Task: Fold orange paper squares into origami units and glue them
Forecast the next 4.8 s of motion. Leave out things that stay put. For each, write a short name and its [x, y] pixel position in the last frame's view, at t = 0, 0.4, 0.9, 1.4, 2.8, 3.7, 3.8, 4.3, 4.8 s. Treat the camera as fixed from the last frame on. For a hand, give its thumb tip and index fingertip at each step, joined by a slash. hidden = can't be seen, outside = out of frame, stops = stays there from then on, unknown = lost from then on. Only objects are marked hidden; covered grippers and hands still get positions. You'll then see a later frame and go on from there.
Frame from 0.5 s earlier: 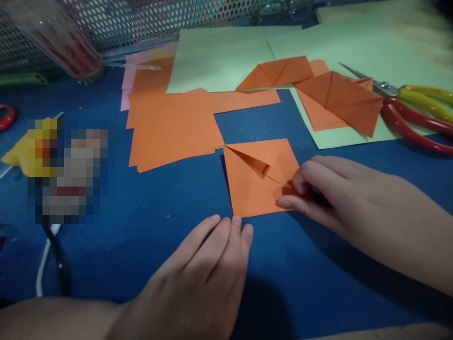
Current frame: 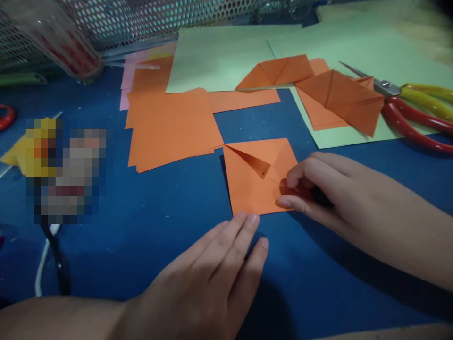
orange paper square with corners folded in: [267, 175] [265, 175] [266, 175] [267, 174] [268, 173] [269, 174] [267, 176] [228, 204] [232, 197]
left hand: [243, 279]/[267, 240] [239, 267]/[268, 235] [239, 264]/[264, 232] [246, 271]/[276, 240] [244, 267]/[263, 233] [243, 244]/[250, 221] [243, 247]/[254, 223] [246, 263]/[265, 244] [241, 246]/[251, 232]
right hand: [283, 196]/[299, 198] [297, 208]/[271, 206] [329, 253]/[280, 228] [305, 264]/[269, 235] [326, 256]/[283, 217] [282, 224]/[282, 169] [277, 219]/[268, 166] [301, 202]/[291, 219] [290, 211]/[289, 213]

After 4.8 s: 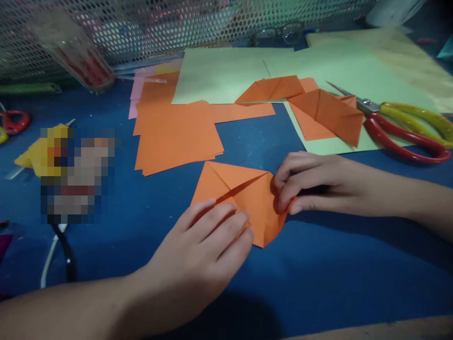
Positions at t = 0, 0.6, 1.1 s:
left hand: [240, 238]/[249, 230] [248, 252]/[267, 243] [248, 261]/[258, 248]
right hand: [282, 210]/[282, 213] [270, 205]/[267, 195] [263, 199]/[277, 199]

